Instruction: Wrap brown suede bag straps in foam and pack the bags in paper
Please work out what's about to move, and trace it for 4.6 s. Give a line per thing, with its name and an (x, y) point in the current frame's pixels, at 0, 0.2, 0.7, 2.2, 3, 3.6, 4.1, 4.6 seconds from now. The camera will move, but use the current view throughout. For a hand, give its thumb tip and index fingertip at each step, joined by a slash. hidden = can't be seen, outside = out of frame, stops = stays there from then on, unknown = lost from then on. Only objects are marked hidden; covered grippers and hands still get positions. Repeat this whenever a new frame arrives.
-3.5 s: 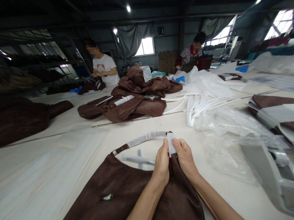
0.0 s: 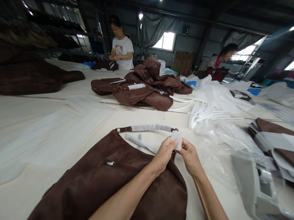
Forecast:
brown suede shoulder bag: (117, 179) (117, 178) (125, 174) (140, 167) (127, 176) (128, 173) (134, 169) (137, 166)
piece of clear tape: hidden hidden hidden hidden outside (186, 149) (179, 146) hidden
left hand: (179, 140)/(181, 140) (177, 139)/(178, 141) (178, 140)/(178, 141) (184, 144)/(180, 144) (183, 144)/(180, 145) (181, 144)/(179, 148) stops
right hand: (174, 145)/(175, 146) (177, 146)/(177, 147) (175, 136)/(177, 140) (280, 193)/(287, 203) outside (188, 149)/(190, 154) (180, 145)/(183, 151) (182, 148)/(182, 151)

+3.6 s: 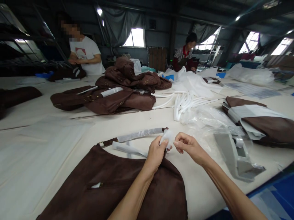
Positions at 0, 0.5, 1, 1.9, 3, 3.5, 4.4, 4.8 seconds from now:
brown suede shoulder bag: (119, 189) (126, 183) (129, 178) (130, 173) (114, 196) (116, 208) (126, 199) (116, 213)
left hand: (169, 140)/(169, 144) (168, 140)/(169, 144) (168, 139)/(169, 144) (166, 138)/(169, 135) (158, 132)/(168, 136) (155, 131)/(160, 132) (102, 148)/(99, 149) (106, 147)/(104, 151)
right hand: (175, 142)/(179, 147) (169, 140)/(173, 145) (171, 143)/(172, 146) (169, 140)/(168, 143) (167, 137)/(166, 142) (170, 141)/(169, 134) (132, 136)/(130, 137) (136, 122)/(133, 122)

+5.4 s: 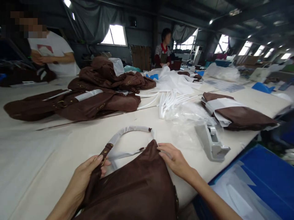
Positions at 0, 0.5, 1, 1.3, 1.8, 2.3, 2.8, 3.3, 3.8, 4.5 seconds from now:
brown suede shoulder bag: (133, 189) (137, 184) (140, 178) (133, 193) (128, 210) outside outside outside outside outside
small white foam wrap: (153, 134) (153, 134) (153, 134) (153, 134) (149, 138) (144, 142) (143, 142) (141, 143) (134, 145) (137, 145)
small white foam wrap: hidden hidden hidden hidden hidden (186, 146) (122, 168) (105, 173) (100, 168) (97, 165)
clear plastic bag of foam pieces: (185, 122) (185, 121) (185, 119) (186, 125) (186, 123) (168, 122) stops
right hand: (162, 154)/(157, 150) (181, 120)/(181, 116) (188, 131)/(185, 128) (199, 151)/(191, 146) (190, 135)/(187, 136) (191, 142)/(193, 139) (111, 157)/(120, 154) (104, 167)/(112, 161) (90, 168)/(96, 163) (98, 161)/(98, 157)

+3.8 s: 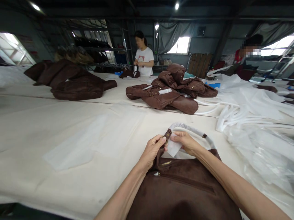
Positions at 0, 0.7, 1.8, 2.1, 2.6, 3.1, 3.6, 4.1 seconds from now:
brown suede shoulder bag: (184, 193) (174, 189) (177, 185) (181, 184) (179, 181) (174, 180) (173, 178) (177, 179)
small white foam wrap: (210, 142) (208, 144) (207, 142) (206, 141) (204, 140) (203, 139) stops
small white foam wrap: (174, 145) (170, 142) (167, 139) (167, 140) (166, 137) (166, 139) (168, 141) (169, 142)
right hand: (169, 141)/(170, 140) (172, 139)/(170, 137) (170, 139)/(173, 140) (170, 136)/(172, 134) (162, 131)/(165, 135) (170, 139)/(168, 139) (172, 138)/(169, 141) (174, 139)/(172, 143)

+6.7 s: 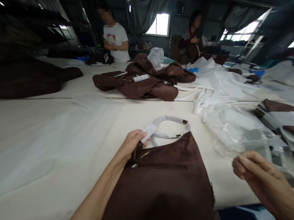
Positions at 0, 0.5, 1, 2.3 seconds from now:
brown suede shoulder bag: (165, 180) (158, 176) (155, 175) (163, 169)
piece of clear tape: (236, 160) (148, 142) (147, 138) hidden
left hand: (149, 132)/(148, 136) (146, 133)/(146, 138) (146, 132)/(147, 139) (151, 133)/(153, 131)
right hand: (244, 160)/(244, 166) (146, 134)/(153, 139) (147, 135)/(152, 140) unknown

